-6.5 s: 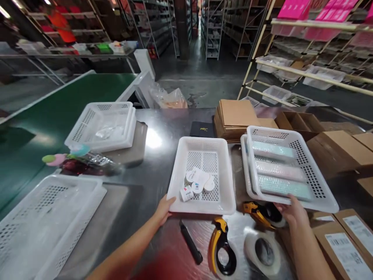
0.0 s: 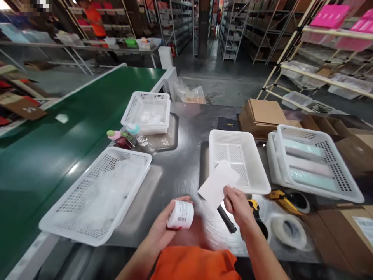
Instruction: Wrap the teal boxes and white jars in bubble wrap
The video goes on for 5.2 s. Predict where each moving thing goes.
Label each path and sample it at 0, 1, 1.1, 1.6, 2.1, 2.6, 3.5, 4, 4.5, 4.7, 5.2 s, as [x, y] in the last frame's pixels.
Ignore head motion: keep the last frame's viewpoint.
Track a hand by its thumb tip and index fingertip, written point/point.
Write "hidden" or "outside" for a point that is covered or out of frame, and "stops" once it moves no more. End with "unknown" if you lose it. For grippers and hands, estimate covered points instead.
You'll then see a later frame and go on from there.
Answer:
white labeled jar: [181, 215] [154, 237] [156, 241] [152, 235] [128, 211] [118, 198] [120, 199] [144, 209] [157, 209] [161, 216] [163, 217]
folded shipping label: [219, 184] [183, 219] [183, 221] [183, 228] [165, 211] [166, 209] [167, 211] [174, 184] [173, 180] stops
left hand: [178, 198]/[187, 199] [149, 225]/[173, 214] [151, 229]/[176, 218] [149, 217]/[174, 210] [119, 193]/[156, 183] [106, 179]/[148, 170] [111, 180]/[148, 172] [141, 191]/[155, 194] [149, 198]/[161, 191] [155, 202]/[167, 197] [158, 203]/[170, 201]
right hand: [226, 184]/[228, 201] [200, 213]/[199, 216] [200, 212]/[202, 220] [205, 209]/[199, 197] [194, 242]/[184, 230] [194, 234]/[193, 234] [195, 234]/[194, 234] [179, 197]/[180, 196] [155, 228]/[166, 197] [156, 232]/[163, 204] [160, 233]/[165, 206]

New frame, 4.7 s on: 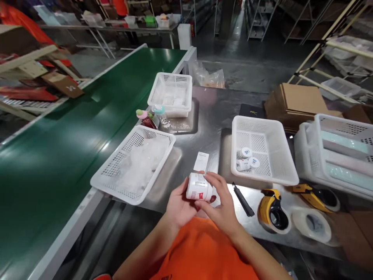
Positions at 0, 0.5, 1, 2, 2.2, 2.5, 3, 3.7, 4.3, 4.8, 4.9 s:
white labeled jar: [199, 187] [201, 189] [200, 196] [184, 189] [184, 189] [184, 191] [194, 185] [192, 205] [202, 203] [202, 202] [201, 199]
folded shipping label: [201, 162] [201, 162] [201, 162] [199, 158] [200, 159] [197, 165] [215, 151] [221, 163] [219, 160] [218, 161] [216, 158]
left hand: [191, 176]/[202, 172] [194, 177]/[205, 176] [198, 196]/[201, 187] [185, 187]/[184, 185] [185, 187]/[184, 185] [185, 189]/[185, 186] [188, 189]/[204, 172] [183, 210]/[208, 177] [200, 216]/[206, 175] [202, 215]/[206, 175] [201, 211]/[205, 173]
right hand: [196, 199]/[203, 176] [199, 201]/[205, 179] [199, 207]/[198, 186] [201, 171]/[201, 168] [202, 169]/[202, 170] [211, 160]/[209, 160] [224, 137]/[220, 140] [231, 140]/[227, 143] [230, 141]/[227, 143] [229, 142]/[228, 140] [225, 146]/[226, 143]

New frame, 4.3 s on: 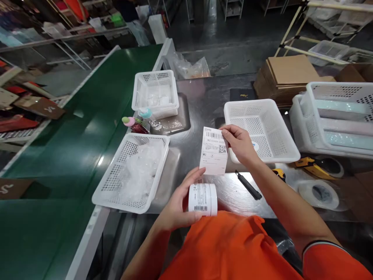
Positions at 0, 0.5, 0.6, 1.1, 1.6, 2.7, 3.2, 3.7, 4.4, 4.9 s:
white labeled jar: [203, 200] [204, 198] [202, 195] [183, 189] [174, 202] [177, 200] [178, 188] [159, 185] [216, 181] [219, 180]
folded shipping label: [214, 152] [212, 153] [210, 151] [198, 151] [199, 174] [215, 185] [224, 183] [195, 143] stops
clear bubble wrap pouch: hidden hidden hidden hidden hidden hidden hidden hidden [130, 172] [124, 178]
left hand: [203, 214]/[204, 170] [205, 213]/[204, 170] [203, 208]/[202, 168] [178, 200]/[187, 164] [163, 212]/[182, 172] [166, 200]/[188, 183] [173, 188]/[186, 177] [151, 184]/[159, 175] [141, 182]/[137, 176] [111, 175]/[117, 182]
right hand: [221, 130]/[219, 132] [221, 131]/[220, 129] [218, 136]/[220, 132] [200, 184]/[199, 169] [200, 174]/[195, 172] [205, 167]/[202, 168] [207, 172]/[205, 171] unknown

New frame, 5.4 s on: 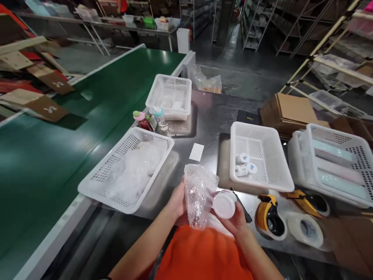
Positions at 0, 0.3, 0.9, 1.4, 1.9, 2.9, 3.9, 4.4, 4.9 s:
white labeled jar: [224, 205] [217, 196] [219, 185] [212, 211] [211, 214] [212, 201] [209, 192] [204, 198] [195, 195]
clear bubble wrap pouch: [199, 194] [199, 197] [199, 202] [203, 189] [207, 190] [200, 183] [194, 184] [186, 196] [180, 192]
left hand: [187, 175]/[197, 181] [189, 186]/[185, 181] [194, 199]/[192, 204] [208, 207]/[208, 209] [207, 208]/[203, 212] [204, 197]/[202, 207] [204, 206]/[205, 208] [208, 211]/[207, 217] [199, 206]/[199, 212]
right hand: [235, 201]/[223, 193] [224, 192]/[219, 187] [222, 181]/[218, 184] [220, 207]/[211, 202] [220, 213]/[210, 204] [207, 208]/[214, 194] [214, 194]/[210, 190] [201, 192]/[201, 192] [193, 191]/[193, 196]

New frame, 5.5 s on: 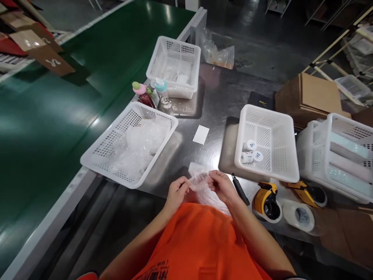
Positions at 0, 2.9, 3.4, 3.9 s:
white labeled jar: hidden [217, 175] [222, 179] [227, 181]
clear bubble wrap pouch: [200, 179] [217, 181] [223, 188] [229, 191]
clear bubble wrap pouch: hidden [130, 150] [160, 163] [199, 179]
left hand: [188, 183]/[186, 191] [129, 158]/[129, 158] unknown
right hand: [207, 173]/[209, 177] [211, 177]/[217, 170] [231, 180]/[213, 170] [234, 180]/[214, 182]

